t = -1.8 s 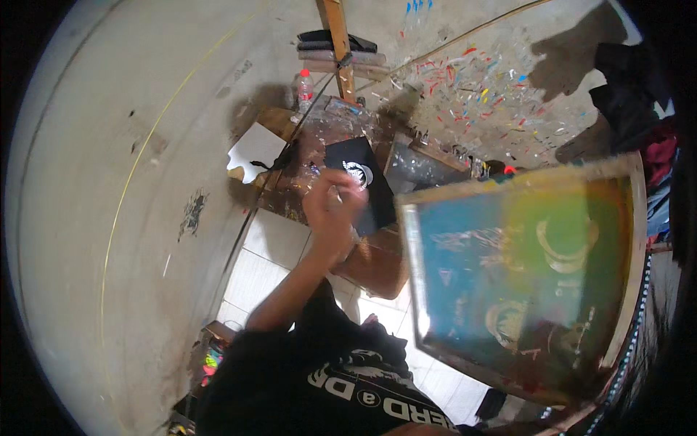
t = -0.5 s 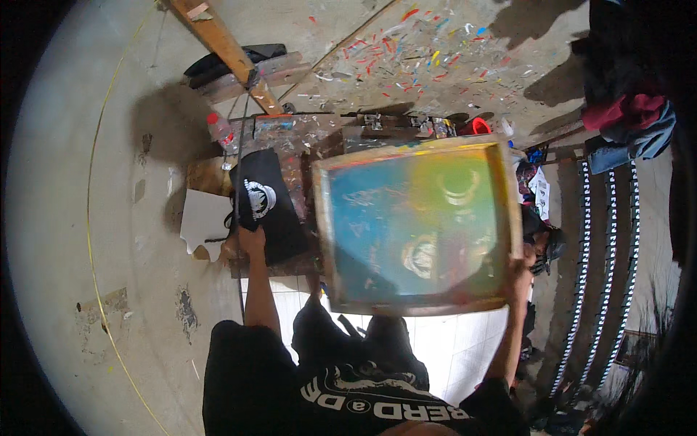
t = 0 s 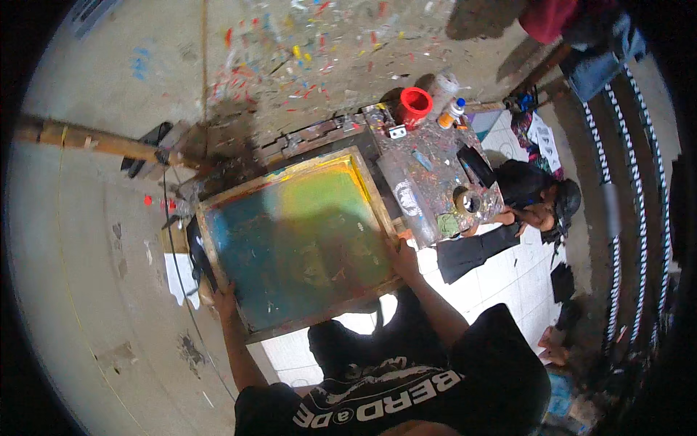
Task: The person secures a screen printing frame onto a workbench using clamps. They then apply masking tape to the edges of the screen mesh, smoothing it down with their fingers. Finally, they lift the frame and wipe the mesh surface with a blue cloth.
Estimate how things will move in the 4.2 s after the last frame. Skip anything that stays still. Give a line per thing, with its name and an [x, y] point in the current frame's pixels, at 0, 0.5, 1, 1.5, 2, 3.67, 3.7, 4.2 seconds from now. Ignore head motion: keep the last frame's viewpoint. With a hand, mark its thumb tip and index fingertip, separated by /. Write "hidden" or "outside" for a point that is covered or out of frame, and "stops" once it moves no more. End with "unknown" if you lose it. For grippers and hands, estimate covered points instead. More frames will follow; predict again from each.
wooden screen printing frame: [300, 242] [312, 229] [319, 218] [324, 217] [318, 212] [325, 222] stops
left hand: [231, 282]/[228, 281] [244, 262]/[243, 261] [254, 256]/[241, 257] [255, 258]/[245, 263] [248, 250]/[238, 255] [334, 152]/[318, 139] stops
right hand: [387, 242]/[398, 246] [440, 281]/[437, 281] [396, 299]/[394, 299] [415, 284]/[412, 282] [407, 261]/[408, 264] [386, 120]/[393, 115] [387, 119]/[393, 113] [391, 116]/[395, 111]

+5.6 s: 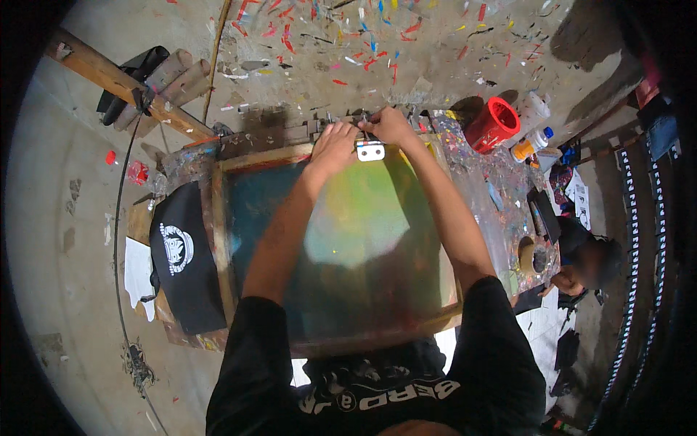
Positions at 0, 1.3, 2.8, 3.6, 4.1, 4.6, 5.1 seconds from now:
metal clamp with shiny plate: [370, 149] [370, 149] [370, 152] [366, 151] [356, 150] [359, 152] [363, 154]
right hand: [357, 126]/[371, 126] [361, 87]/[369, 100] [355, 122]/[367, 115] [349, 123]/[366, 113] [349, 118]/[351, 110] [338, 117]/[346, 114] [343, 117]/[362, 134]

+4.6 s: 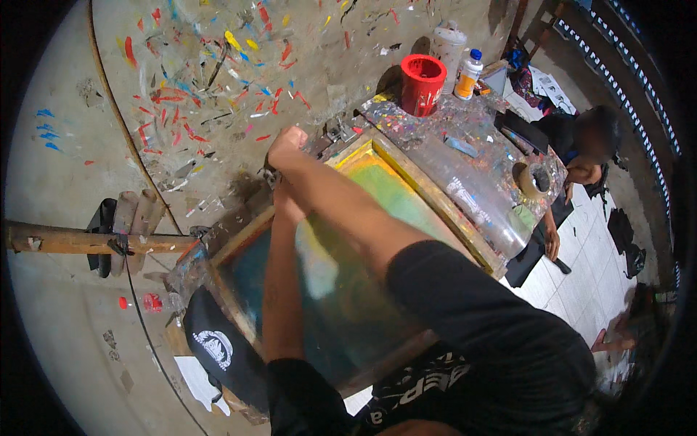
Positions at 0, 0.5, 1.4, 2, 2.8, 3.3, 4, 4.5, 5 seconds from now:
metal clamp with shiny plate: [321, 182] [324, 183] [336, 185] [320, 181] stops
roll of tan tape: [535, 180] [535, 180] [537, 181] [538, 182] [432, 285] [397, 335] [404, 341] [458, 333] [434, 347]
left hand: [311, 193]/[301, 168] [314, 197]/[305, 176] [326, 192]/[312, 176] [297, 211]/[284, 182] [457, 313]/[437, 290] [417, 344]/[415, 329] [426, 353]/[424, 342] [460, 356]/[459, 346] [446, 364]/[443, 352]
right hand: [287, 162]/[293, 154] [287, 163]/[314, 166] [294, 160]/[306, 149] [530, 200]/[554, 177] [449, 317]/[419, 254] [412, 362]/[388, 326] [406, 345]/[398, 332] [472, 319]/[465, 320] [454, 341]/[434, 336]

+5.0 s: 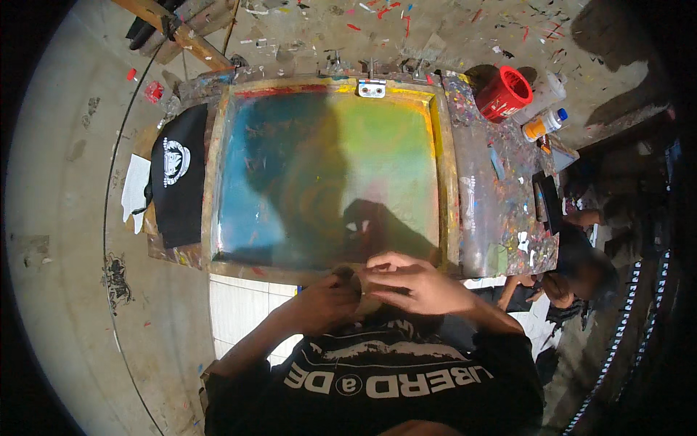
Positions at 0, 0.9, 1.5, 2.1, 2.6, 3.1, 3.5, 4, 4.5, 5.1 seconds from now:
roll of tan tape: [354, 289] [322, 286] [319, 253] [275, 256] [234, 350] [233, 352] [272, 160] [275, 164] stops
strip of clear tape: hidden hidden hidden [367, 211] [430, 341] [473, 308] [421, 221] [365, 195] [362, 208] [356, 203]
left hand: [348, 319]/[354, 308] [319, 321]/[320, 303] [335, 284]/[328, 264] [289, 256]/[273, 250] [250, 406]/[271, 399] [270, 394]/[269, 389] [299, 164]/[296, 149] [375, 243]/[372, 233] [365, 252]/[359, 251] [364, 255]/[340, 245]
right hand: [375, 297]/[363, 276] [362, 307]/[359, 300] [343, 243]/[340, 224] [428, 157]/[432, 158] [564, 303]/[574, 289] [497, 229]/[507, 224] [452, 218]/[445, 209] [379, 165]/[368, 159] [371, 167]/[367, 164] [368, 171]/[366, 156]

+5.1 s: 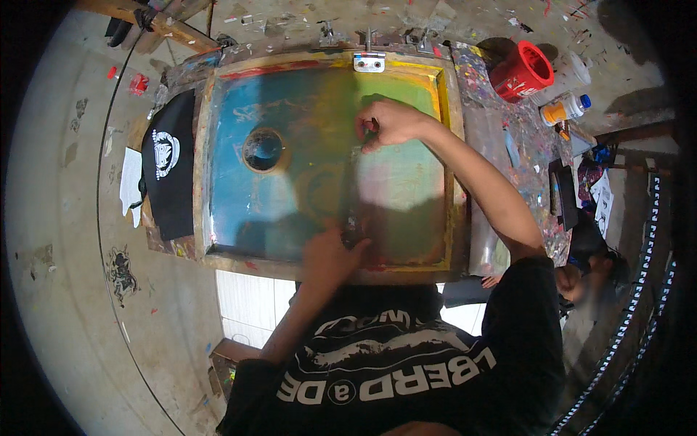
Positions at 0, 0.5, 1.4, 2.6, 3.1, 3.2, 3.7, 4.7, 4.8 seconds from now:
roll of tan tape: [265, 150] [265, 150] [279, 181] [203, 309] [240, 136] stops
strip of clear tape: hidden hidden hidden [443, 256] [391, 211] [368, 214] [348, 179] [351, 193] [351, 193]
left hand: [363, 244]/[338, 233] [362, 251]/[353, 238] [295, 199]/[280, 184] [231, 326]/[212, 321] [280, 143]/[246, 119] [314, 175]/[277, 130] [353, 241]/[343, 219] [349, 250]/[339, 247] [350, 250]/[338, 246]
right hand: [367, 153]/[365, 136] [365, 139]/[366, 131] [305, 162]/[301, 159] [481, 222]/[482, 213] [429, 208]/[409, 198] [412, 204]/[392, 194] [355, 147]/[335, 133] [352, 149]/[349, 143] [352, 149]/[349, 143]

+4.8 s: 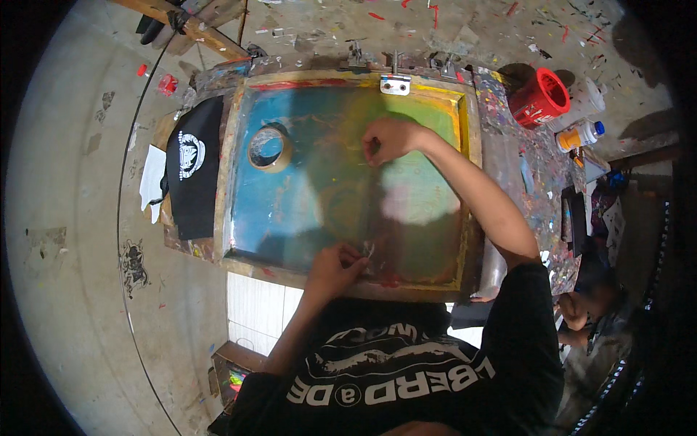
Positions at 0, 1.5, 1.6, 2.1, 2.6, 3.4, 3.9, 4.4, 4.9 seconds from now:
roll of tan tape: [269, 148] [269, 148] [269, 148] [269, 148] [269, 148] [273, 149] [288, 165] [327, 234] [239, 263]
left hand: [364, 262]/[353, 257] [378, 288]/[376, 276] [378, 289]/[374, 280] [394, 293]/[387, 245] [392, 287]/[393, 240] [289, 170]/[284, 161] [312, 190]/[305, 184] [328, 248]/[316, 242] [262, 282]/[249, 258]
right hand: [373, 165]/[371, 158] [388, 202]/[363, 180] [387, 201]/[363, 178] [389, 188]/[369, 161] [379, 188]/[364, 166] [298, 155]/[288, 134] [320, 182]/[311, 162] [363, 197]/[358, 193] [518, 173]/[520, 172]

